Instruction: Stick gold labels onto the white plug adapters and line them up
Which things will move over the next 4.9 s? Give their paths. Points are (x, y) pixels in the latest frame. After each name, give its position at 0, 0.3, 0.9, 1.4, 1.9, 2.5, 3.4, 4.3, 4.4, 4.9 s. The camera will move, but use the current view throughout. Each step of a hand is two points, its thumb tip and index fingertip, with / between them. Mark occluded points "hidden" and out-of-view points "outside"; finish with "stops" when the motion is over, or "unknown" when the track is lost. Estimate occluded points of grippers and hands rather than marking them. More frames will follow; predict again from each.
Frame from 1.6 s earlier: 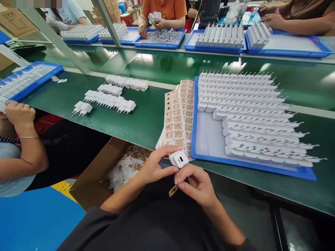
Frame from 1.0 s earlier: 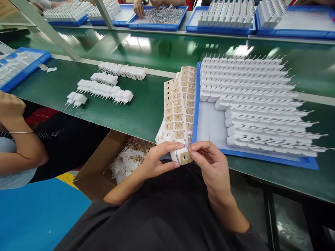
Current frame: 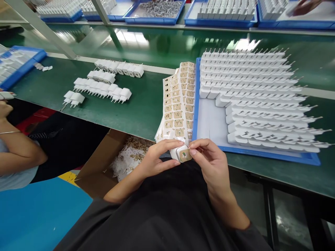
white plug adapter: (180, 153) (179, 153) (178, 153) (177, 152) (176, 151) (172, 156) (121, 124) (133, 94) stops
gold label: (184, 155) (183, 155) (181, 156) (180, 155) (178, 156) (175, 160) hidden hidden hidden hidden
left hand: (179, 163)/(184, 144) (180, 164)/(184, 144) (180, 164)/(183, 145) (178, 164)/(179, 145) (179, 158)/(179, 151) (176, 164)/(174, 152) (128, 125)/(123, 117) (170, 121)/(165, 110) (172, 126)/(167, 111) (176, 130)/(181, 122)
right hand: (191, 148)/(191, 148) (188, 150)/(190, 149) (184, 151)/(188, 150) (186, 144)/(185, 141) (179, 151)/(179, 150) (178, 152)/(176, 151) (140, 161)/(140, 158) (148, 188)/(141, 187) (161, 172)/(153, 170) (185, 133)/(184, 128)

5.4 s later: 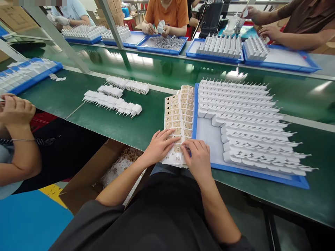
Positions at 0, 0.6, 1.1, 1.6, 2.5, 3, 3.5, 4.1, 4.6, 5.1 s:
white plug adapter: (216, 121) (216, 121) (219, 120) (189, 140) (172, 165) (172, 165) stops
gold label: (178, 149) (184, 157) (186, 161) (191, 161) (178, 175) (176, 168) (175, 167) (173, 168) stops
left hand: (172, 143)/(180, 138) (172, 143)/(180, 139) (218, 126)/(222, 115) (191, 143)/(184, 130) (175, 175)/(176, 155) (176, 176)/(178, 156) (176, 175)/(178, 156) (176, 176)/(177, 157) (175, 172)/(173, 162) (175, 172)/(171, 165)
right hand: (183, 146)/(183, 145) (184, 156)/(181, 158) (193, 158)/(192, 160) (197, 159)/(198, 161) (184, 170)/(186, 173) (183, 163)/(184, 165) (182, 163)/(182, 164) (179, 162)/(181, 165) (175, 164)/(173, 161) (176, 164)/(173, 161)

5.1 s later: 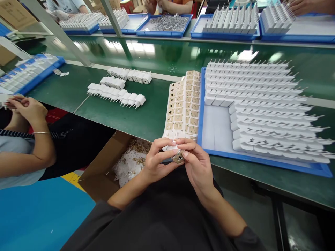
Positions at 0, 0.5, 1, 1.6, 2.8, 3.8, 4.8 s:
white plug adapter: (176, 154) (164, 145) (112, 119) (114, 112) stops
white plug adapter: (209, 100) (209, 100) (209, 100) (209, 100) (209, 100) (186, 128) (179, 155)
gold label: (178, 158) (165, 154) hidden hidden hidden hidden hidden
gold label: hidden hidden hidden hidden (184, 132) (193, 150) (183, 157)
left hand: (182, 161)/(178, 153) (168, 152)/(163, 140) (117, 119)/(114, 114) (154, 123)/(153, 119) (178, 131)/(181, 120) (187, 132)/(182, 116) (179, 164)/(183, 145)
right hand: (182, 152)/(179, 149) (172, 158)/(168, 161) unknown

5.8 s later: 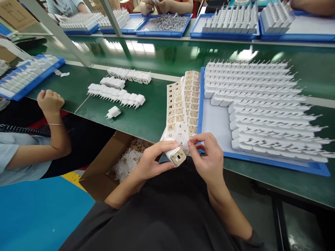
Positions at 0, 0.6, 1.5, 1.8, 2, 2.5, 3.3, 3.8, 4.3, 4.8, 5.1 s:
white plug adapter: (176, 155) (175, 152) (160, 121) (159, 105) (162, 107) (142, 98) (141, 101) stops
gold label: (178, 158) (178, 157) (195, 147) (195, 143) (193, 144) (191, 145) hidden hidden hidden hidden hidden
gold label: hidden hidden hidden hidden hidden hidden hidden hidden hidden (179, 132) (192, 137)
left hand: (178, 164)/(179, 146) (176, 156)/(179, 148) (166, 124)/(161, 116) (163, 109)/(159, 103) (167, 111)/(162, 105) (147, 100)/(142, 95) (171, 121)/(172, 113) (182, 135)/(185, 120) (181, 137)/(183, 121) (181, 138)/(183, 121) (196, 110)/(195, 104)
right hand: (189, 144)/(188, 145) (181, 149)/(180, 148) (200, 141)/(199, 140) (197, 139)/(196, 139) (197, 140)/(196, 140) (196, 141)/(194, 141) (134, 160)/(135, 157) (183, 133)/(180, 127) (182, 131)/(181, 127) (185, 132)/(183, 135) (201, 135)/(200, 137)

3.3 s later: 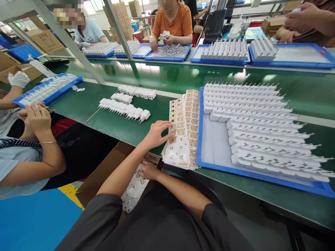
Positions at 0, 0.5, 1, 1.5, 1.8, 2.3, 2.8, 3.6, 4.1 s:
white plug adapter: (214, 116) (214, 116) (214, 116) (214, 116) (214, 116) (213, 117) (179, 154) (179, 159) (177, 158)
gold label: hidden hidden hidden (180, 145) (191, 150) (196, 148) (186, 163) (185, 161) (183, 160)
left hand: (172, 134)/(173, 126) (182, 148)/(185, 134) (182, 150)/(183, 134) (181, 151)/(184, 134) (195, 125)/(195, 119) (213, 123)/(211, 115) (177, 157)/(178, 146) (176, 161)/(179, 151) (175, 163)/(178, 151)
right hand: (134, 173)/(135, 169) (183, 146)/(181, 140) (182, 144)/(182, 141) (185, 145)/(184, 148) (200, 149)/(199, 150) (202, 148)/(201, 149) (192, 158)/(193, 158) (189, 155)/(191, 156) (186, 156)/(188, 154)

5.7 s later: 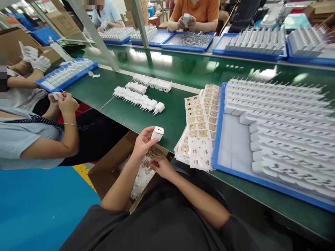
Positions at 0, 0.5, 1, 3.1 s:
white plug adapter: (157, 134) (157, 104) (159, 107) (159, 107)
left hand: (159, 136)/(156, 127) (169, 111)/(166, 104) (203, 142)/(205, 127) (193, 121)/(194, 117)
right hand: (150, 166)/(148, 165) (158, 174)/(151, 169) (206, 137)/(207, 131) (216, 153)/(213, 152)

